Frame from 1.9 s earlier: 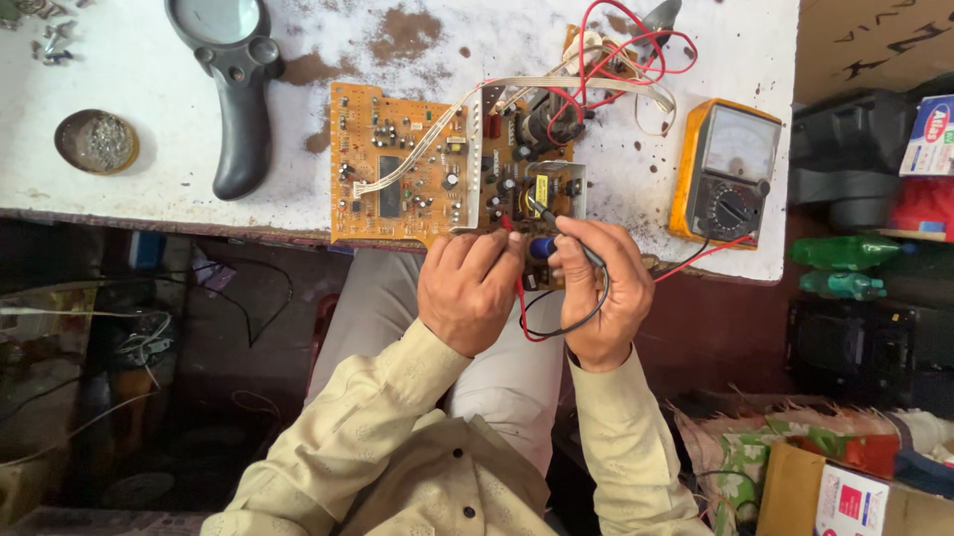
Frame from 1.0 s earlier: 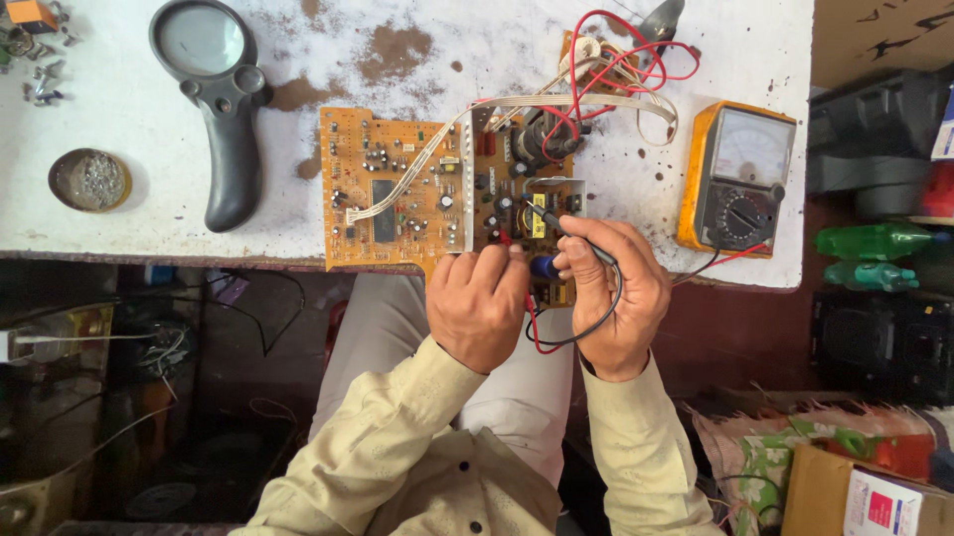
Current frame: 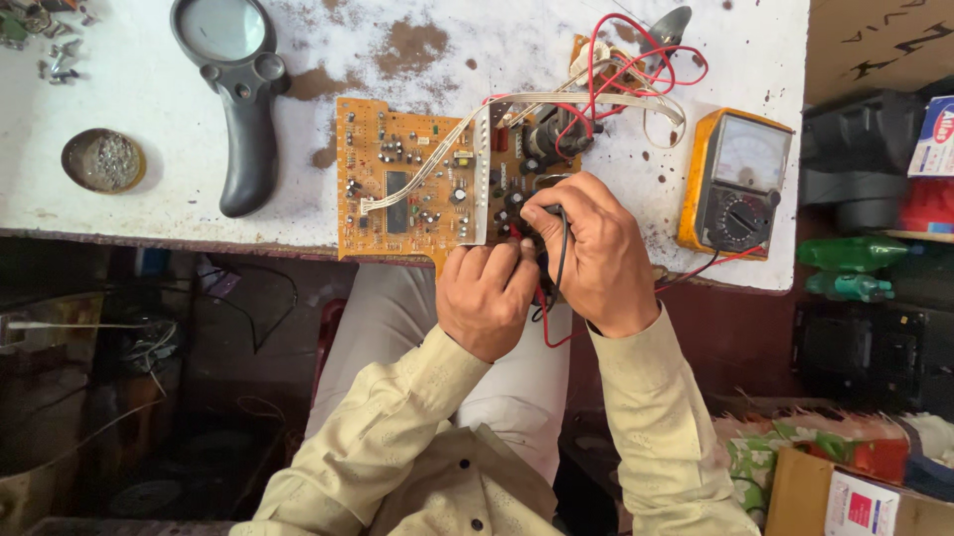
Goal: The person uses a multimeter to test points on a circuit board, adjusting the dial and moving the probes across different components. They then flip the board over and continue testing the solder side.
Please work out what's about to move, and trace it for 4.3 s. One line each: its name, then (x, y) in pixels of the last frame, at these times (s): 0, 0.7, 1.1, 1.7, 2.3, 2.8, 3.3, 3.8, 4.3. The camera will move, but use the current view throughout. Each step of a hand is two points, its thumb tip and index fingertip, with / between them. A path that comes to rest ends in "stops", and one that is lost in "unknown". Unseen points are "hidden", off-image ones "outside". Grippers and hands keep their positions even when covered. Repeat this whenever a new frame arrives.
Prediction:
red multimeter probe: (517, 237) (517, 234) (524, 238) (524, 224) (526, 212) (538, 200) (547, 210) (544, 206) (532, 210)
black multimeter probe: (549, 211) (544, 209) (547, 209) (560, 204) (566, 202) (578, 212) (587, 280) (565, 285) (542, 273)
left hand: (526, 257)/(528, 247) (525, 255)/(523, 262) (530, 256)/(528, 265) (523, 266)/(534, 227) (512, 224)/(519, 209) (513, 217)/(522, 194) (519, 214)/(529, 204) (518, 219)/(536, 199) (515, 223)/(529, 202)
right hand: (530, 208)/(538, 203) (530, 207)/(534, 205) (534, 209)/(540, 207) (541, 203)/(550, 197) (576, 212)/(558, 197) (565, 215)/(563, 199) (573, 268)/(579, 253) (556, 279)/(562, 254) (539, 274)/(544, 248)

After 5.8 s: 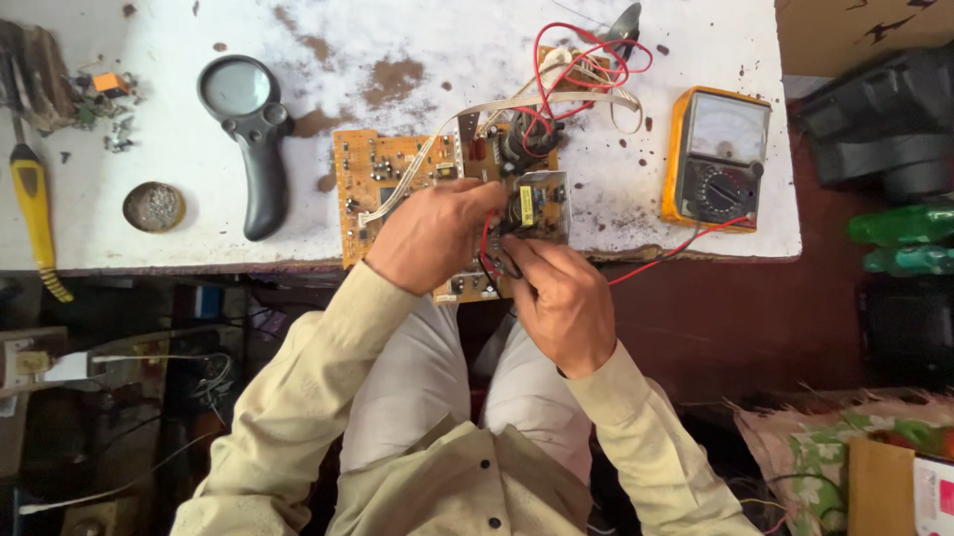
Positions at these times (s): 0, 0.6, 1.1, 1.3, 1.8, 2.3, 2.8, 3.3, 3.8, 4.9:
red multimeter probe: (490, 220) (485, 203) (485, 199) (485, 198) (485, 199) (483, 198) (475, 202) (476, 204) (493, 252) (562, 354)
black multimeter probe: (507, 262) (517, 268) (512, 259) (511, 257) (511, 257) (510, 245) (508, 247) (509, 250) (540, 276) (567, 322)
left hand: (487, 223)/(493, 209) (482, 211)/(482, 197) (484, 205)/(483, 192) (481, 206)/(483, 189) (479, 205)/(478, 192) (478, 202)/(477, 192) (476, 210)/(479, 199) (471, 211)/(480, 200) (485, 245)/(492, 223) (535, 375)/(554, 345)
right hand: (518, 276)/(509, 238) (521, 273)/(519, 241) (524, 271)/(513, 231) (524, 269)/(511, 228) (524, 266)/(512, 226) (518, 249)/(509, 221) (518, 254)/(511, 226) (525, 259)/(512, 228) (534, 262)/(539, 245) (556, 361)/(561, 334)

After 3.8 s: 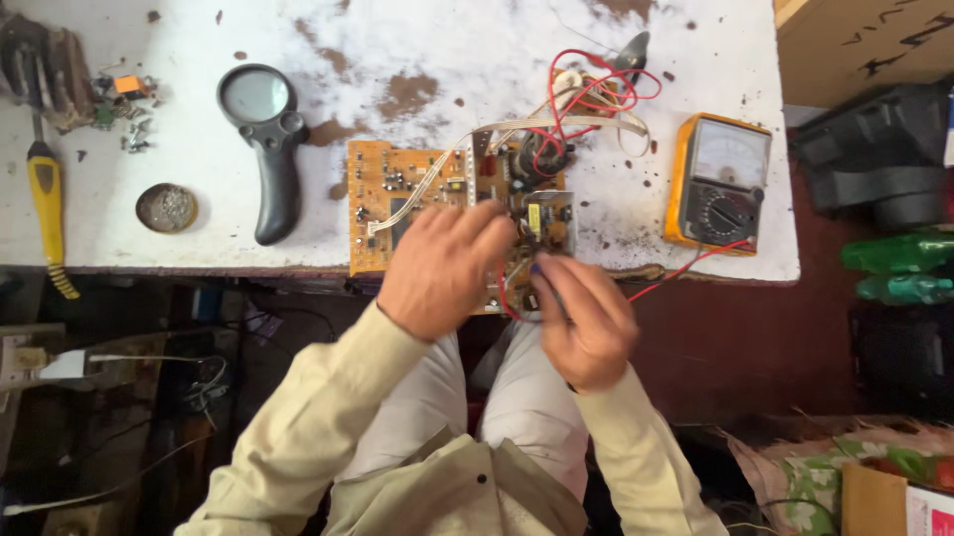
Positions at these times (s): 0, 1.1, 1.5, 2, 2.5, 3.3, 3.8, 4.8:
red multimeter probe: (501, 264) (563, 368) (560, 367) (496, 200) (492, 174) (492, 175) (491, 175) (483, 191)
black multimeter probe: (547, 289) (570, 336) (566, 328) (645, 270) (602, 241) (554, 181) (533, 173) (527, 190)
left hand: (493, 256)/(500, 235) (536, 388)/(556, 359) (532, 386)/(548, 364) (496, 211)/(501, 191) (494, 179)/(499, 172) (486, 184)/(494, 174) (486, 183)/(492, 172) (478, 200)/(495, 176)
right hand: (541, 276)/(547, 259) (558, 375)/(563, 348) (563, 373)/(564, 348) (628, 268)/(640, 250) (597, 240)/(595, 227) (531, 176)/(541, 175) (519, 174)/(525, 170) (520, 194)/(524, 183)

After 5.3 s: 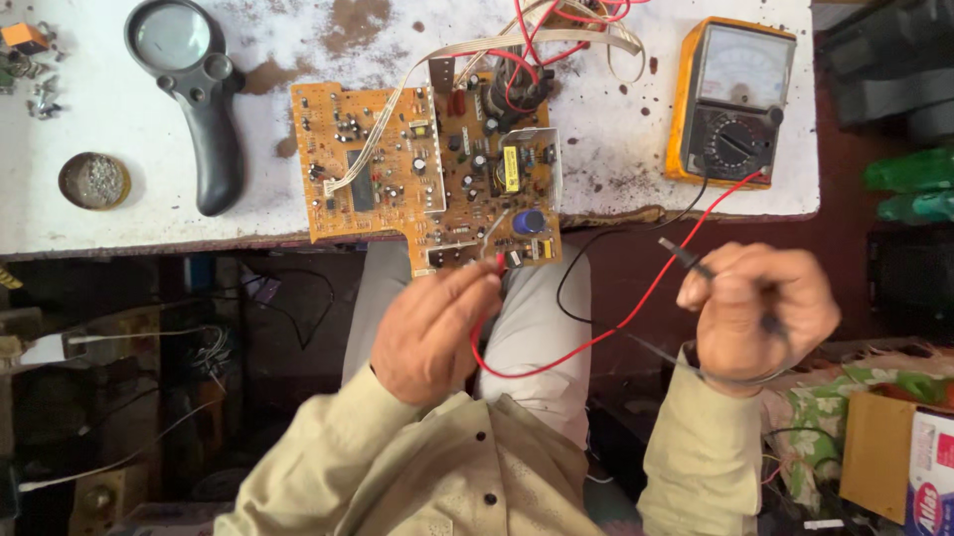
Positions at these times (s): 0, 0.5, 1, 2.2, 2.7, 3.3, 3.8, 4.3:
orange and green circuit board with wires: (429, 170) (429, 170) (429, 170) (429, 170) (429, 170) (438, 155) (443, 159) (549, 183)
red multimeter probe: (496, 268) (512, 298) (494, 292) hidden hidden (468, 228) (481, 225) (572, 260)
black multimeter probe: (704, 271) (628, 286) (619, 275) (576, 282) (556, 289) (626, 168) (585, 145) (732, 204)
left hand: (492, 303)/(493, 278) (504, 332)/(511, 307) (484, 332)/(491, 306) (444, 334)/(454, 300) (465, 344)/(470, 312) (469, 268)/(467, 244) (473, 255)/(468, 236) (553, 289)/(553, 276)
right hand: (726, 270)/(726, 270) (604, 280)/(621, 272) (597, 271)/(606, 263) (542, 273)/(559, 261) (532, 279)/(542, 266) (582, 166)/(596, 133) (563, 137)/(559, 107) (683, 183)/(701, 143)

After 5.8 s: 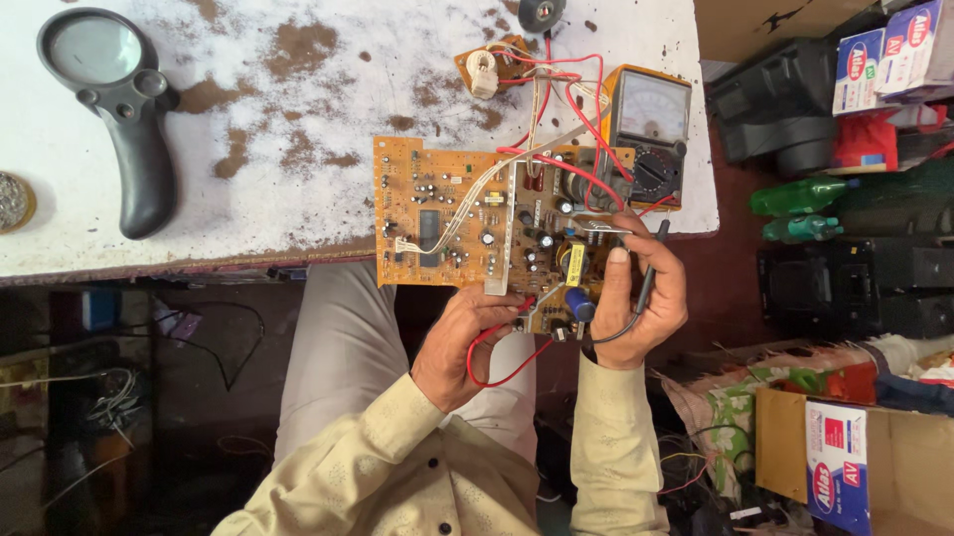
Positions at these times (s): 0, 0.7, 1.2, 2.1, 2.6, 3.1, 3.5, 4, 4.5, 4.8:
orange and green circuit board with wires: (501, 228) (502, 230) (503, 230) (543, 182) (554, 183) (569, 185) (586, 187) (563, 175) (553, 162) (568, 174)
red multimeter probe: (525, 305) (524, 309) (526, 309) (516, 277) hidden hidden hidden hidden hidden hidden
black multimeter probe: (651, 268) (652, 276) (654, 275) hidden hidden hidden (831, 146) (785, 205) (766, 218) (787, 236)
black magnifying glass: (125, 110) (125, 110) (125, 110) (125, 110) (125, 110) (125, 110) (112, 98) (416, 231) (555, 251) (548, 257)
left hand: (508, 331)/(514, 313) (508, 332)/(513, 315) (504, 329)/(513, 316) (551, 276)/(554, 274) unknown

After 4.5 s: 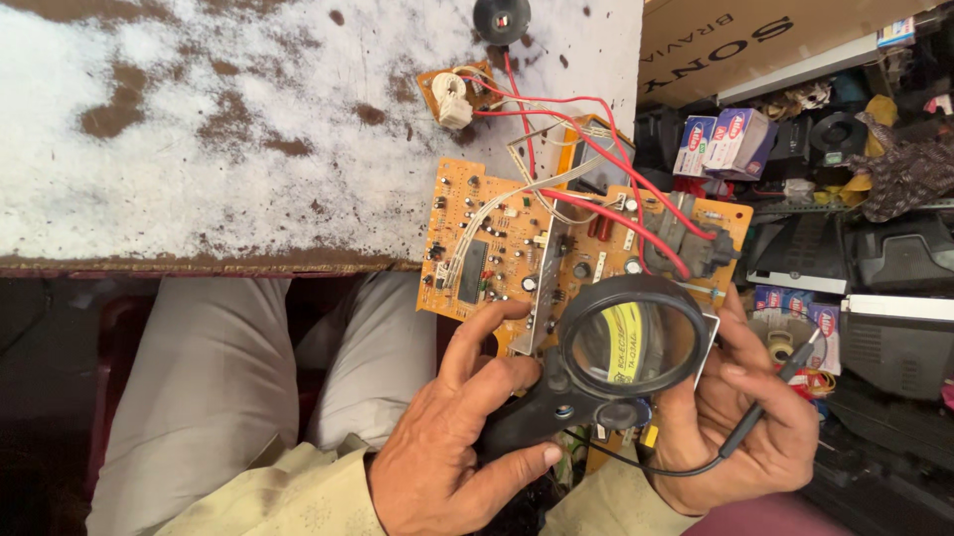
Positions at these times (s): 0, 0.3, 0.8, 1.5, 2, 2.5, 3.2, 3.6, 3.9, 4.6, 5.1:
orange and green circuit board with wires: (578, 275) (584, 286) (584, 283) (586, 283) (584, 282) (583, 311) (497, 191) (382, 208) (413, 172) (386, 199) (392, 199)
black multimeter probe: (772, 390) (778, 402) (772, 409) (771, 409) (769, 409) (780, 394) (451, 265) (192, 163) (339, 214) (563, 290) (535, 337)
black magnifying glass: (584, 384) (582, 394) (580, 391) (580, 392) (577, 389) (501, 359) outside outside (14, 45) (25, 78) (25, 78)
left hand: (549, 458)/(536, 374) (548, 471)/(540, 393) (542, 469)/(537, 395) (539, 471)/(535, 398) (539, 469)/(530, 397) (467, 444)/(454, 365) (24, 182)/outside (45, 189)/outside (93, 183)/outside (334, 351)/(225, 235) (119, 321)/(92, 295)
right hand: (680, 352)/(734, 361) (686, 365)/(742, 371) (683, 361)/(748, 374) (686, 359)/(747, 375) (686, 358)/(744, 370) (691, 352)/(748, 348) (466, 364)/(517, 317) (157, 238)/(182, 187) (172, 214)/(168, 152) (603, 332)/(541, 315) (537, 320)/(531, 301)

